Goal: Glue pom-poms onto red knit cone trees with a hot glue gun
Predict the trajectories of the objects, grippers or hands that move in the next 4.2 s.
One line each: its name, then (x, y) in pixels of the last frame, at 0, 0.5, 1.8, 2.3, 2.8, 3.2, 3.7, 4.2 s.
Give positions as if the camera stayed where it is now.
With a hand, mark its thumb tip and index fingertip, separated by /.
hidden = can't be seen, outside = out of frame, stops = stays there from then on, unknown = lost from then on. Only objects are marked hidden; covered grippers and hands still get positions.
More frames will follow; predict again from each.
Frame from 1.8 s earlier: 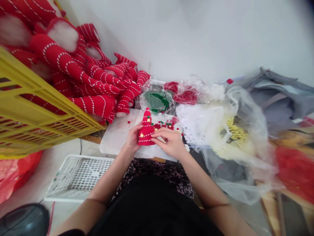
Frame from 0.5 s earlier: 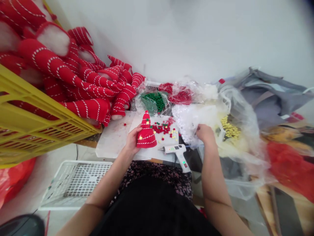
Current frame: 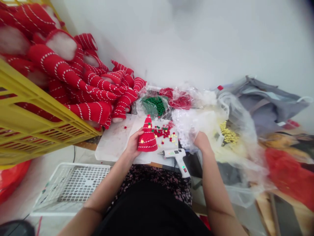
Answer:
red knit cone tree with pom-poms: (148, 136) (150, 138) (57, 200) (80, 192) stops
plastic bag of white pom-poms: (188, 127) (188, 128) (188, 128) (188, 128) (188, 128) (190, 126) (192, 118) (192, 117)
left hand: (144, 132)/(146, 128) (146, 133)/(149, 129) (20, 216)/(30, 215) outside (149, 162)/(153, 160) (198, 131)/(187, 129) (189, 131)/(189, 129) (180, 111)/(180, 108)
right hand: (191, 136)/(190, 136) (164, 141)/(163, 140) unknown

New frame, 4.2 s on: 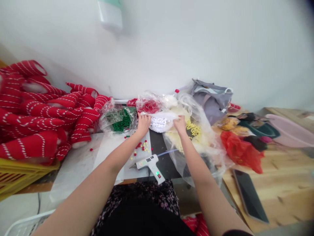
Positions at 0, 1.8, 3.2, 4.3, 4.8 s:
red knit cone tree with pom-poms: hidden (96, 167) (112, 153) (119, 157) (117, 160)
right hand: (174, 118)/(177, 114) (109, 146)/(111, 136) (119, 156)/(119, 155) (123, 156)/(126, 150) (123, 161)/(125, 153)

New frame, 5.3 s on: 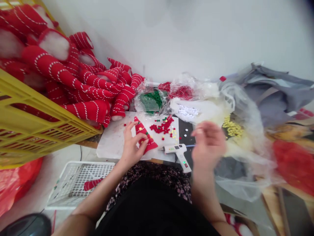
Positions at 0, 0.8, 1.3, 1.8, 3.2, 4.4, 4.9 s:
red knit cone tree with pom-poms: (144, 137) (148, 129) stops
white hot glue gun: (178, 151) (178, 151) (178, 151) (175, 148) (169, 137) (181, 146) (180, 146)
left hand: (148, 140)/(149, 141) (147, 137)/(147, 131) (148, 137)/(149, 131) (150, 138)/(147, 127) (148, 141)/(142, 127) stops
right hand: (196, 129)/(200, 124) (183, 121)/(182, 122) (152, 130)/(151, 131) (178, 157)/(184, 154) (167, 144)/(168, 151) (179, 149)/(192, 160) (174, 124)/(173, 126)

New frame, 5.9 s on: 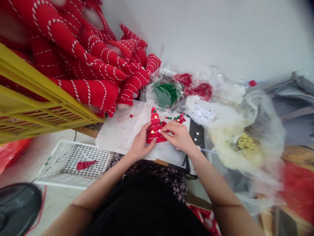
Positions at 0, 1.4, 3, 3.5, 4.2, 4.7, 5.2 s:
red knit cone tree with pom-poms: (156, 128) (155, 128) (74, 171) (98, 165) stops
left hand: (155, 139)/(151, 124) (155, 140)/(152, 124) (59, 190)/(53, 185) unknown
right hand: (162, 131)/(160, 134) (161, 128)/(158, 131) (179, 154)/(183, 151) unknown

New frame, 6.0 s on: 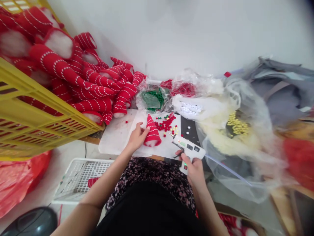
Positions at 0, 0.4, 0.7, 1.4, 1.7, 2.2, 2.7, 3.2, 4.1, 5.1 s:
plain red knit cone tree: (152, 133) (159, 132) (155, 133) (150, 134) (150, 134) (147, 132) stops
white hot glue gun: (190, 150) (192, 153) (195, 154) (177, 158) (176, 158) (183, 158) (177, 155) (177, 156) (176, 154) (178, 152)
left hand: (148, 128)/(143, 123) (158, 128)/(149, 123) (155, 124)/(156, 125) (149, 130)/(149, 124) (149, 130)/(149, 123) (144, 127)/(146, 121) (142, 128)/(145, 121) (142, 128)/(145, 121) (147, 132)/(147, 124) (143, 130)/(146, 122)
right hand: (181, 153)/(178, 154) (184, 155)/(179, 158) (187, 156)/(182, 158) (171, 162)/(169, 165) (170, 162)/(170, 165) (175, 161)/(172, 161) (171, 157)/(168, 167) (171, 158)/(168, 164) (170, 158)/(171, 161) (172, 155)/(172, 157)

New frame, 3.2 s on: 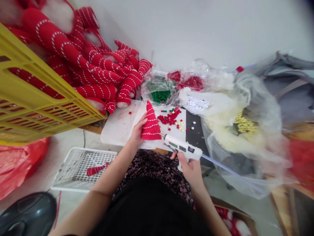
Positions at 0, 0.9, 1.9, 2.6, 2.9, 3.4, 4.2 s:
plain red knit cone tree: (151, 125) (154, 127) (152, 125) (158, 128) (157, 128) (154, 128) (158, 131)
white hot glue gun: (184, 149) (184, 147) (186, 145) (183, 152) (182, 153) (193, 152) (187, 150)
left hand: (148, 119)/(149, 112) (153, 123)/(153, 115) (149, 121)/(151, 113) (161, 124)/(158, 115) (161, 123)/(157, 115) (152, 120)/(152, 116) (160, 126)/(158, 117)
right hand: (178, 151)/(174, 157) (177, 151)/(177, 154) (179, 148)/(178, 150) (176, 155)/(177, 151) (176, 156)/(178, 152) (186, 154)/(182, 155) (179, 153)/(180, 151)

